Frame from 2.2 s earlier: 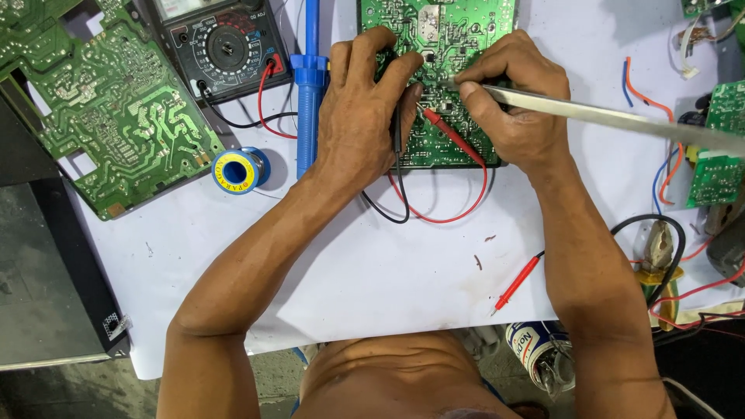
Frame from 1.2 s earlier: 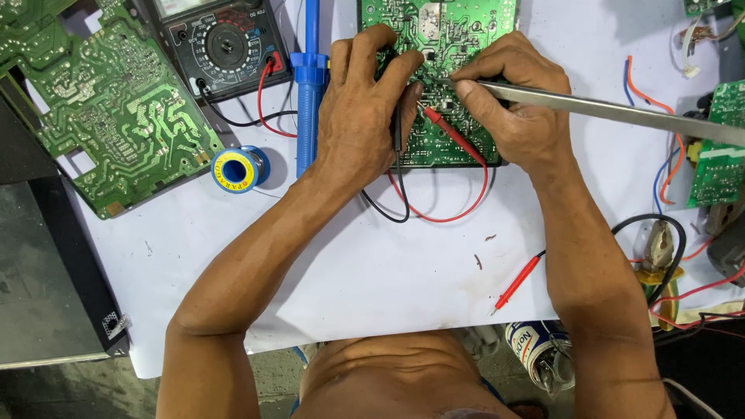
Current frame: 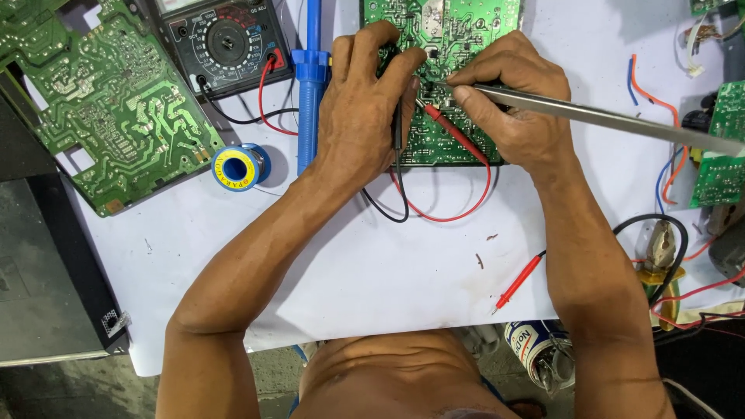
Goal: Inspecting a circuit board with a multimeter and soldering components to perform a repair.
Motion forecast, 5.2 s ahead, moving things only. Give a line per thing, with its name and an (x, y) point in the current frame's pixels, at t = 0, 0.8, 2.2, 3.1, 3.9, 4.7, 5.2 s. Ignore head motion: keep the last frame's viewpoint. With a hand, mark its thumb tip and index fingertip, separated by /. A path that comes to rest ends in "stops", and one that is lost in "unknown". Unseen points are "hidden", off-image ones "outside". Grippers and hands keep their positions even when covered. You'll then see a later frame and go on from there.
long metal tweezers: (603, 118) (602, 118) (591, 114) (583, 121) (600, 125) (613, 108) (608, 118)
right hand: (457, 88)/(455, 82) (452, 94)/(451, 90) (449, 102)/(449, 87) (444, 110)/(444, 100) (458, 95)/(460, 97) (472, 92)/(474, 90) (468, 90)/(469, 88)

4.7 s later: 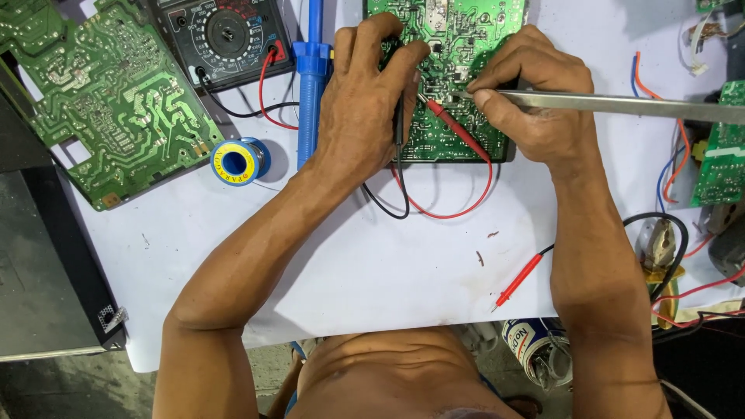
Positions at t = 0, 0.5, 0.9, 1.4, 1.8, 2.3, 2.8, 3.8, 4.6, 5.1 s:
long metal tweezers: (617, 105) (612, 115) (612, 113) (601, 124) (602, 120) (602, 123) (604, 118) (612, 113) (616, 106) (608, 113)
right hand: (475, 87)/(477, 85) (471, 85)/(472, 83) (471, 88)/(472, 84) (457, 101)/(459, 92) (462, 95)/(465, 91) (463, 89)/(465, 86) (462, 90)/(465, 88) (467, 88)/(471, 85) (467, 99)/(471, 90) (460, 103)/(465, 96)

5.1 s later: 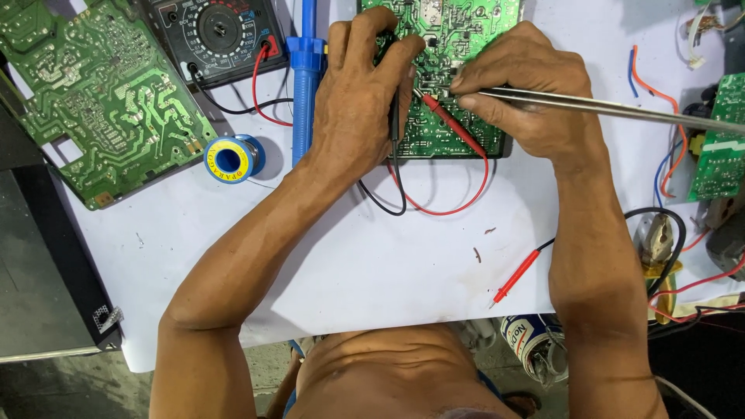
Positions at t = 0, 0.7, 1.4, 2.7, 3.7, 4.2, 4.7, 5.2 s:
long metal tweezers: (605, 107) (603, 113) (613, 101) (624, 95) (622, 99) (615, 101) (609, 103) (623, 97)
right hand: (456, 98)/(461, 91) (455, 96)/(462, 89) (465, 95)/(471, 89) (478, 90)/(481, 86) (476, 83)/(479, 75) (469, 87)/(472, 79) (463, 88)/(466, 78) (484, 78)/(490, 76)

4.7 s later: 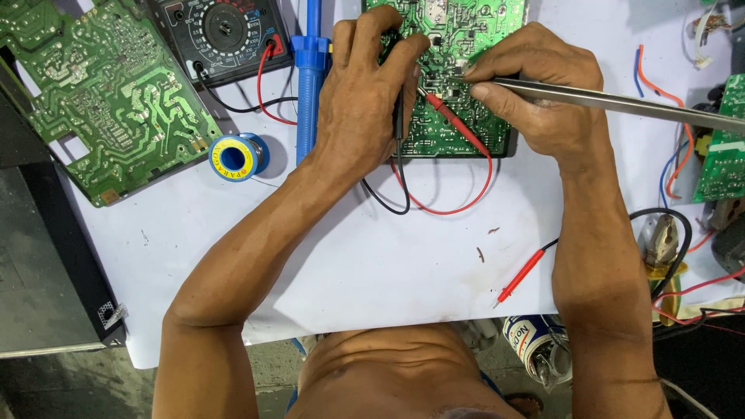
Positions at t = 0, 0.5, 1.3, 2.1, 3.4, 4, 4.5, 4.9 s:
long metal tweezers: (615, 102) (628, 97) (631, 82) (628, 77) (630, 92) (620, 90) stops
right hand: (468, 87)/(470, 77) (489, 77)/(495, 75) (504, 59)/(507, 57) (509, 56)/(509, 55) (492, 81)/(498, 74) (483, 88)/(489, 79) (486, 83)/(490, 76) (486, 79)/(493, 74)

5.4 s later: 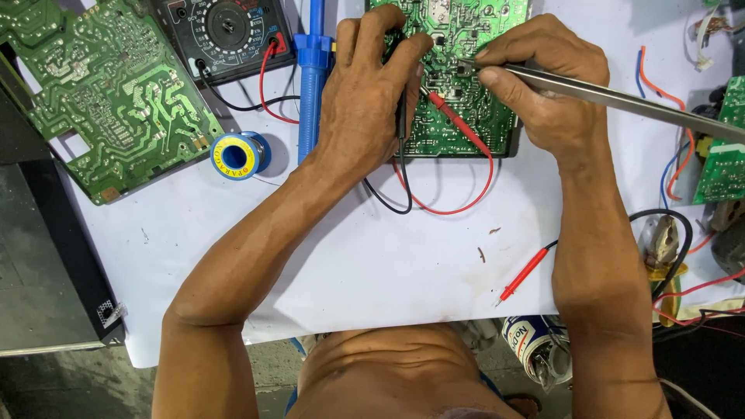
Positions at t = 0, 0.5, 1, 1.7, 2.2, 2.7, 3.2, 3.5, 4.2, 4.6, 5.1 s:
long metal tweezers: (611, 99) (604, 102) (618, 99) (612, 108) (621, 100) (609, 106) (625, 95) (625, 105) (618, 104) (613, 101) (593, 106)
right hand: (474, 70)/(482, 62) (473, 67)/(478, 56) (489, 57)/(494, 53) (499, 43)/(503, 35) (508, 37)/(513, 35) (493, 40)/(498, 30) (505, 37)/(508, 34) (513, 30)/(518, 30) (507, 32)/(511, 27) (500, 34)/(506, 25) (488, 38)/(494, 27)

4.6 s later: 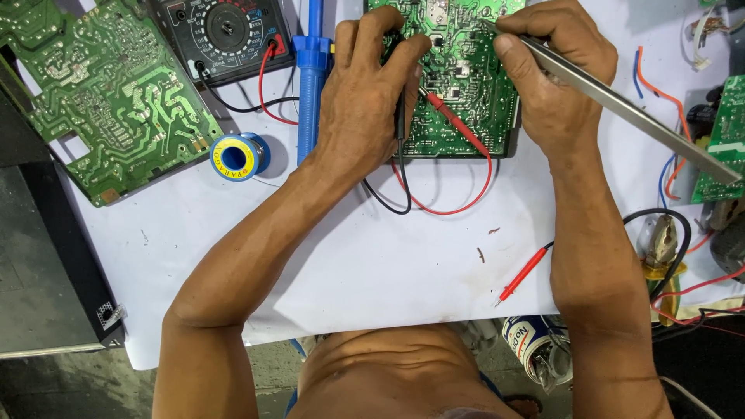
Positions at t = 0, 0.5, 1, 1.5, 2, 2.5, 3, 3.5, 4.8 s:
long metal tweezers: (611, 100) (591, 105) (577, 103) (604, 94) (618, 90) (609, 98) (625, 90) stops
right hand: (498, 35)/(504, 25) (486, 39)/(493, 27) (477, 42)/(484, 26) (489, 29)/(491, 20) (497, 25)/(497, 20) (499, 27)/(500, 20) (493, 59)/(494, 57) (494, 68)/(494, 65) (490, 92)/(498, 91)

